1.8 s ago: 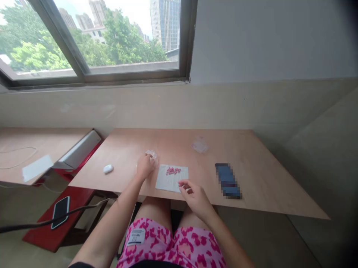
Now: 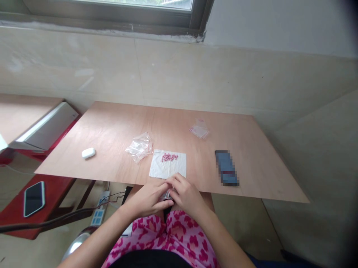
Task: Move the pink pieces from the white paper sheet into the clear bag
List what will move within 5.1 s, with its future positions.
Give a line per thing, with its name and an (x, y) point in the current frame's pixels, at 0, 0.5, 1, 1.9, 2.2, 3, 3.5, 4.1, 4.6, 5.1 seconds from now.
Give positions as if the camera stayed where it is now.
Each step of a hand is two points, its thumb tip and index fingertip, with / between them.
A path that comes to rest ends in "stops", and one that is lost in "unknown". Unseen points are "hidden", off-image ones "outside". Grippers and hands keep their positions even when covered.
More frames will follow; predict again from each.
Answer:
small clear zip bag: (167, 195) (166, 207) (166, 212) (155, 172) (155, 170) (150, 167) (152, 166) (147, 166) stops
left hand: (174, 203)/(172, 195) (170, 215)/(172, 206) (163, 220)/(169, 211) (159, 174)/(159, 171) (161, 171)/(161, 168) (156, 161)/(157, 161) (160, 169)/(159, 166) (155, 162)/(154, 156) (157, 165)/(157, 160) (157, 166)/(158, 162)
right hand: (172, 190)/(166, 186) (169, 197)/(161, 186) (167, 205)/(156, 191) (179, 157)/(176, 157) (170, 157)/(169, 158) (178, 159)/(176, 160) (166, 159)/(164, 158) (176, 157)/(175, 156) (168, 156)/(167, 155) (166, 155)/(166, 155)

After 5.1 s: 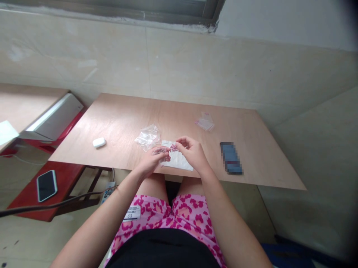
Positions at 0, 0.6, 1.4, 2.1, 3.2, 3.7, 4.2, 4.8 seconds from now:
small clear zip bag: (161, 155) (162, 155) (163, 156) (166, 162) (164, 157) (161, 154) stops
left hand: (170, 154)/(169, 151) (169, 156)/(172, 153) (174, 158)/(173, 154) (170, 153)/(173, 160) (166, 148)/(171, 153) (159, 141)/(169, 148) unknown
right hand: (178, 144)/(177, 144) (170, 155)/(167, 153) (168, 151)/(166, 152) (167, 160)/(169, 163) (184, 144)/(181, 144) (185, 148)/(183, 147) (170, 146)/(168, 147) (184, 151)/(182, 151)

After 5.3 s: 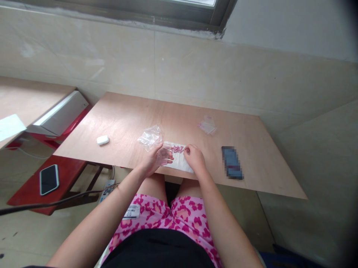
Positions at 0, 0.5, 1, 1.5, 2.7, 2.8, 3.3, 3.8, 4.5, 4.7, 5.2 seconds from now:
left hand: (162, 143)/(172, 150) (166, 146)/(173, 151) (161, 143)/(174, 150) (159, 141)/(173, 150) (158, 141)/(173, 148) (161, 142)/(174, 150) (168, 149)/(176, 151) (162, 143)/(172, 148) (158, 140)/(174, 148) stops
right hand: (186, 151)/(184, 151) (181, 143)/(181, 145) (184, 143)/(183, 145) (182, 152)/(181, 152) (183, 154)/(182, 155) (183, 151)/(183, 152) (182, 145)/(180, 146) (181, 152)/(181, 153) (184, 145)/(182, 147) (184, 151)/(182, 150) (182, 151)/(180, 152)

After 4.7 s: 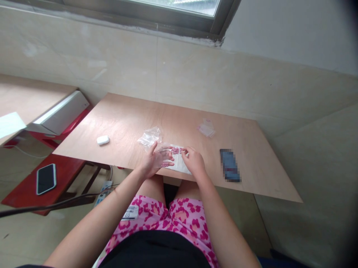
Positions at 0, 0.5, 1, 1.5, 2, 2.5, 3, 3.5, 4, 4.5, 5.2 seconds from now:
small clear zip bag: (163, 158) (164, 157) (174, 166) (185, 170) (185, 169) (184, 172) (183, 170) (182, 171) (181, 172) (182, 172) (185, 171)
left hand: (158, 140)/(173, 148) (159, 141)/(174, 149) (170, 151)/(182, 158) (182, 166)/(181, 167) (182, 171)/(181, 169) (182, 169)/(180, 171) (182, 169)/(180, 168) (182, 168)/(180, 168) (180, 169)/(179, 170) stops
right hand: (184, 152)/(182, 152) (181, 153)/(180, 153) (179, 160)/(177, 157) (186, 166)/(185, 169) (186, 167)/(185, 170) (184, 168)/(183, 172) (186, 168)/(184, 170) (185, 168)/(183, 171) (184, 170)/(183, 173) (186, 169)/(185, 171) (189, 169)/(188, 173)

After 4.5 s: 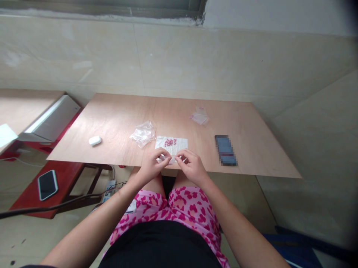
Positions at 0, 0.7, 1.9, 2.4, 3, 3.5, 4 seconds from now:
small clear zip bag: (171, 162) (173, 160) (170, 164) (170, 167) (201, 117) stops
left hand: (169, 158)/(170, 159) (170, 157)/(169, 159) (169, 157)/(166, 160) (171, 159)/(169, 156) (157, 149)/(157, 149) (145, 138)/(142, 134) (137, 135)/(139, 134)
right hand: (177, 158)/(176, 161) (179, 158)/(179, 162) (175, 160)/(183, 168) (174, 157)/(175, 161) (208, 120)/(213, 114) (195, 146)/(193, 142) (180, 164)/(175, 164)

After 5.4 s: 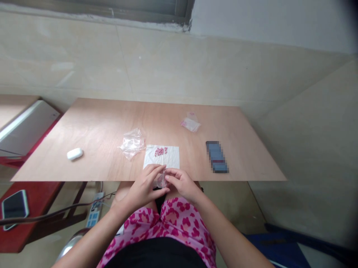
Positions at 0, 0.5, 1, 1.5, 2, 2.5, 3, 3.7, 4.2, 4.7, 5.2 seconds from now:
small clear zip bag: (161, 179) (164, 184) (160, 182) (161, 194) (164, 193) (165, 192) (158, 190) (147, 168) stops
left hand: (167, 189)/(167, 167) (172, 197)/(171, 171) (168, 191)/(168, 177) (166, 206)/(174, 190) (160, 202)/(168, 193) (160, 193)/(165, 184) (157, 198)/(160, 195) (151, 168)/(150, 164) stops
right hand: (164, 177)/(160, 177) (164, 182)/(165, 177) (165, 182)/(164, 182) (160, 203)/(155, 202) (168, 202)/(161, 193) (165, 202)/(159, 195) (166, 186)/(157, 189) (169, 155)/(167, 154) (164, 153)/(163, 154) (167, 155)/(165, 154) (164, 153)/(162, 155)

